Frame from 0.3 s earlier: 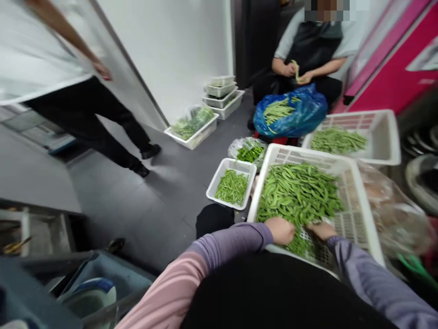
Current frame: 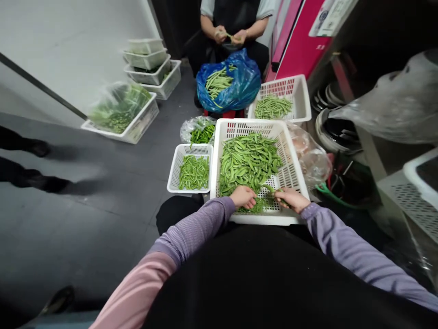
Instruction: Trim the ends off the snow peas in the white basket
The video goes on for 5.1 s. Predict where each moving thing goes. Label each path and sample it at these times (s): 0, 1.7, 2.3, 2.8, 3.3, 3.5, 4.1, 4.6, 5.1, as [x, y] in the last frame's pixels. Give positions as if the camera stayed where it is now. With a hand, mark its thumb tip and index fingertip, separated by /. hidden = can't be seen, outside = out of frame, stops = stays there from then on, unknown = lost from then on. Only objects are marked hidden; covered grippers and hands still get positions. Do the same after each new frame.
handful of snow peas: [272, 193] hidden [274, 204] [283, 179] [275, 165] [275, 196] [268, 206] [268, 204] [273, 208]
left hand: [254, 194]/[257, 198] [253, 195]/[249, 198] [263, 208]/[257, 209] [255, 205]/[252, 209] [251, 200]/[252, 200] [256, 194]/[257, 192] [258, 211]/[256, 212] [262, 208]/[257, 207] [243, 185]/[243, 187]

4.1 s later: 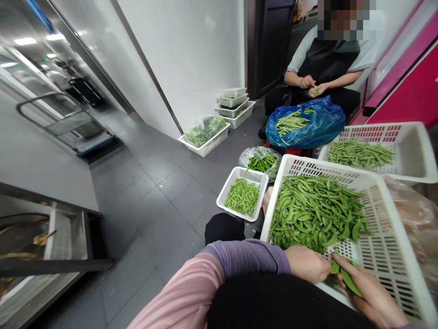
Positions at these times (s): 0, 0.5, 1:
handful of snow peas: [346, 276] [347, 273] [360, 283]
left hand: [327, 275]/[322, 274] [334, 273]/[325, 268] [307, 230]/[305, 233]

